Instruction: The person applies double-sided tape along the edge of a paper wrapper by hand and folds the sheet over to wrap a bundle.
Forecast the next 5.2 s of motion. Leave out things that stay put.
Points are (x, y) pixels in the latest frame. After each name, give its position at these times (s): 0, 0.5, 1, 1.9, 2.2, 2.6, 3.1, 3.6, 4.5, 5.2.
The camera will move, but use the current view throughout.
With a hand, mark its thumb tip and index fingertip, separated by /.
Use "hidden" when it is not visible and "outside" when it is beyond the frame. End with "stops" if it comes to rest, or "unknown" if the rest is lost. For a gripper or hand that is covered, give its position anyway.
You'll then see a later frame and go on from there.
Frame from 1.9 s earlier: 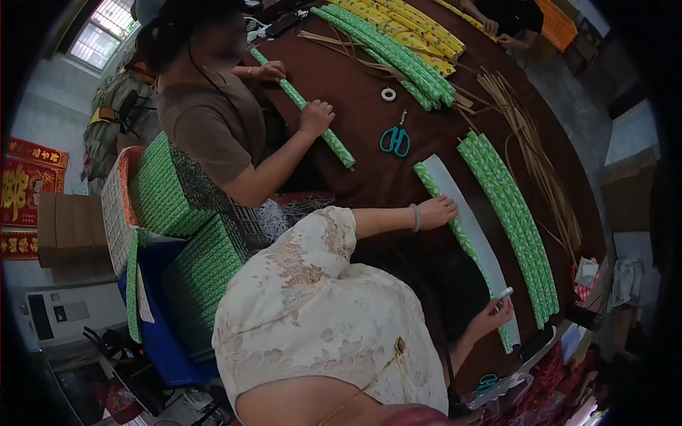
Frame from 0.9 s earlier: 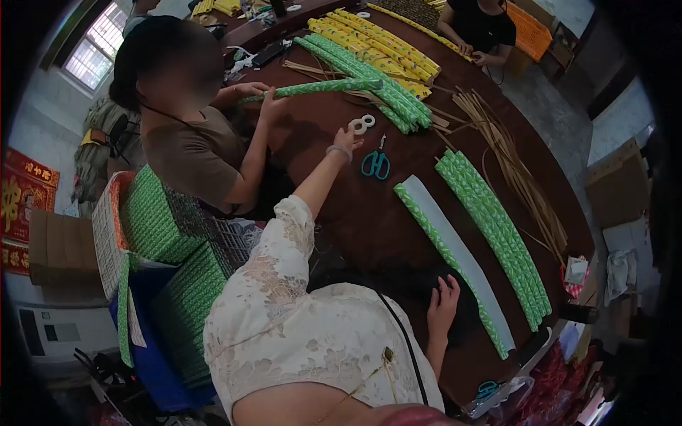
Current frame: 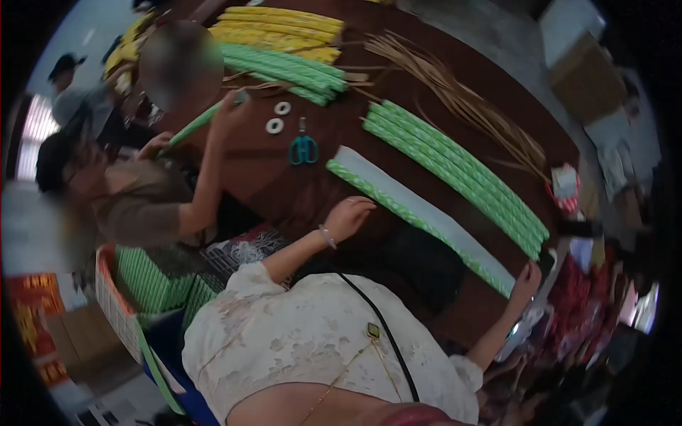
large white tape roll: hidden (554, 261) (554, 261) (552, 259) (569, 270) (525, 235) (356, 232) (349, 247) stops
black phone: (545, 265) (546, 263) (553, 282) hidden hidden (532, 295) stops
left hand: (366, 213)/(373, 208) (351, 205)/(357, 200) (353, 200)/(360, 196) (356, 205)/(361, 201) (354, 212)/(359, 208) (392, 234)/(397, 224) (343, 236)/(359, 228) (337, 243)/(350, 244) (343, 242)/(351, 242) (343, 243)/(351, 240)
right hand: (527, 266)/(531, 261) (537, 270)/(547, 270) (543, 280)/(557, 293) (545, 257)/(550, 261) (561, 265)/(568, 261) (534, 245)/(531, 230) (353, 237)/(370, 228) (339, 256)/(357, 250) (353, 259)/(365, 243) (359, 251)/(358, 247)

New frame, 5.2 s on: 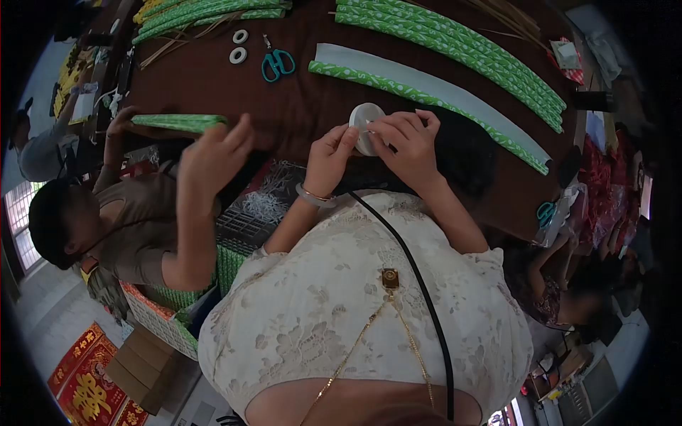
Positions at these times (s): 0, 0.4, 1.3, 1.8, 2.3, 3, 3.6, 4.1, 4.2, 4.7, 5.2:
large white tape roll: (368, 129) (369, 134) (370, 138) (367, 140) (366, 139) (358, 137) (353, 125) (355, 122) (356, 123) (354, 114) (370, 141)
left hand: (354, 131)/(362, 128) (354, 133)/(362, 131) (354, 140)/(358, 137) (350, 140)/(357, 138) (346, 139)/(357, 136) (339, 138)/(348, 132) (333, 130)/(340, 123) (343, 134)/(345, 123) (343, 134)/(346, 126) (320, 121)/(338, 113) (341, 135)/(355, 120)
right hand: (376, 135)/(375, 129) (376, 136)/(377, 133) (376, 139)/(379, 135) (373, 139)/(376, 135) (376, 137)/(376, 134) (368, 131)/(368, 130) (369, 125)/(361, 116) (359, 124)/(365, 119) (359, 125)/(366, 119) (386, 112)/(381, 110) (394, 110)/(388, 107)

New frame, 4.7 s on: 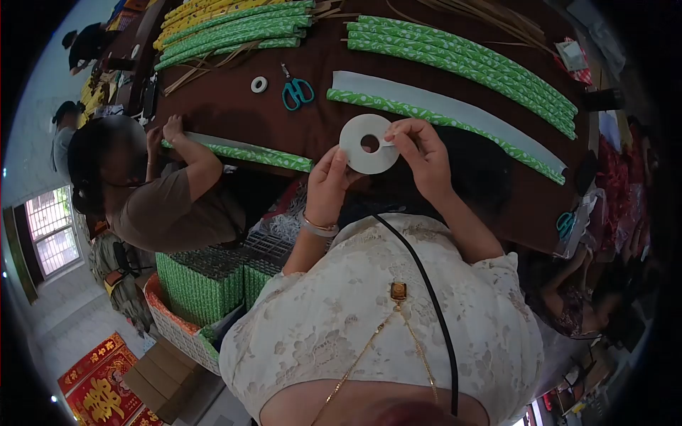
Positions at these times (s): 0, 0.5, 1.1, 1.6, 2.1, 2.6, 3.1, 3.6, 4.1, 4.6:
large white tape roll: (369, 144) (385, 169) (365, 161) (366, 162) (328, 139) (361, 142) stops
short white tape strip: hidden hidden (387, 148) (406, 143) (489, 120) (494, 144) (424, 145) (400, 162) (402, 165) (396, 181)
left hand: (338, 151)/(355, 142) (359, 163)/(371, 148) (368, 155)/(361, 143) (368, 161)/(362, 148) (325, 144)/(321, 131) (361, 152)/(374, 135) (406, 166)/(413, 155) (382, 152)/(390, 149) (384, 159)/(385, 148) (390, 172)/(392, 164)
right hand: (398, 140)/(393, 139) (405, 138)/(400, 135) (410, 150)/(408, 143) (436, 137)/(430, 130) (517, 129)/(510, 118) (514, 151)/(507, 142) (454, 141)/(443, 136) (422, 172)/(416, 168) (406, 171)/(407, 163) (407, 163)/(406, 153)

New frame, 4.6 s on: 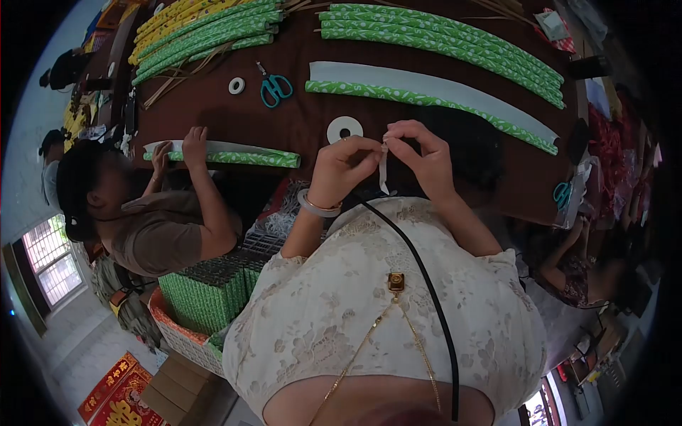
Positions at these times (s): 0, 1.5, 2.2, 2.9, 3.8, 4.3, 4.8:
short white tape strip: (384, 167) (378, 155) (381, 146) (375, 145) (360, 146) (365, 139) (371, 148)
left hand: (377, 159)/(377, 150) (371, 157)/(376, 149) (368, 153)/(378, 138) (367, 149)/(363, 133) (344, 130)/(332, 122) (354, 144)/(335, 129) (361, 140)/(339, 128)
right hand: (392, 147)/(391, 137) (384, 158)/(390, 145) (389, 148)/(393, 147) (382, 156)/(384, 134) (370, 161)/(368, 153) (379, 134)/(380, 135) (372, 153)/(370, 157)

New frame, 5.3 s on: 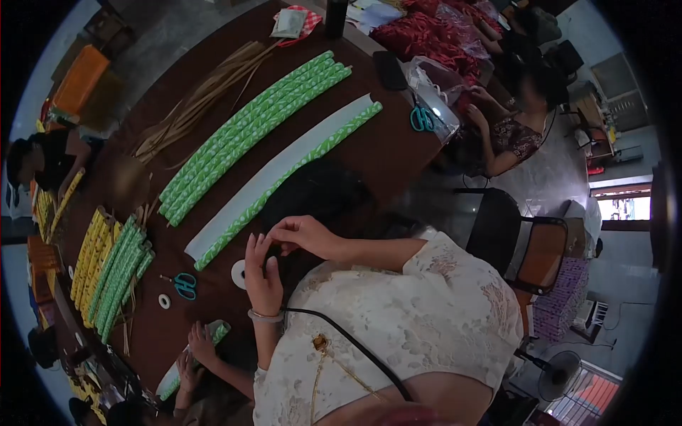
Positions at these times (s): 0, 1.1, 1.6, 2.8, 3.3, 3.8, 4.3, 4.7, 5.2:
large white tape roll: (243, 275) (243, 275) (243, 275) (243, 275) (243, 275) (243, 275) (243, 275) (244, 274) (226, 291)
left hand: (272, 257)/(259, 236) (206, 283)/(205, 277) (208, 282)/(207, 275) (208, 264)/(206, 260) (208, 269)/(206, 263) (212, 272)/(207, 267) (224, 293)/(217, 292) (259, 283)/(245, 278) (243, 301)/(229, 296)
right hand: (275, 232)/(273, 241) (484, 64)/(488, 56) (459, 65)/(464, 62) (434, 80)/(438, 75) (436, 69)/(437, 69) (445, 60)/(453, 59) (323, 157)/(316, 154) (276, 228)/(270, 227) (241, 291)/(233, 284)

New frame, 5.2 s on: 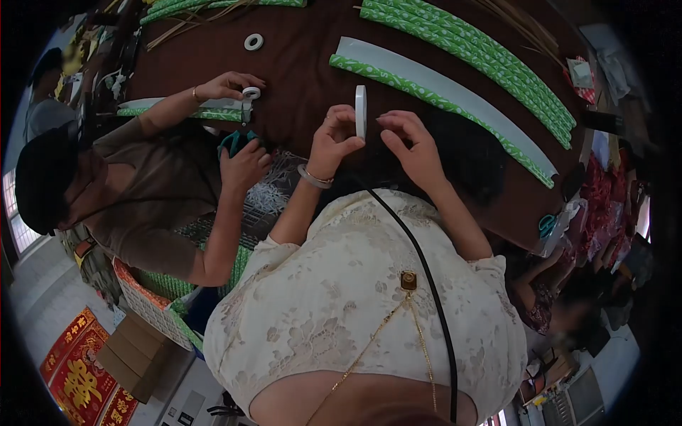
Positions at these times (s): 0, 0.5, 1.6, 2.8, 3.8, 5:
large white tape roll: (360, 114) (403, 115) (406, 146) (401, 143) (379, 142) (379, 141)
left hand: (364, 141)/(357, 121) (391, 152)/(362, 97) (402, 156)/(397, 130) (386, 140)/(392, 129) (367, 139)/(372, 136) (370, 140)/(370, 135)
right hand: (384, 137)/(382, 122) (432, 120)/(410, 112) (415, 151)/(413, 141) (421, 140)/(412, 155) (401, 145)/(400, 138) (402, 144)/(399, 138)

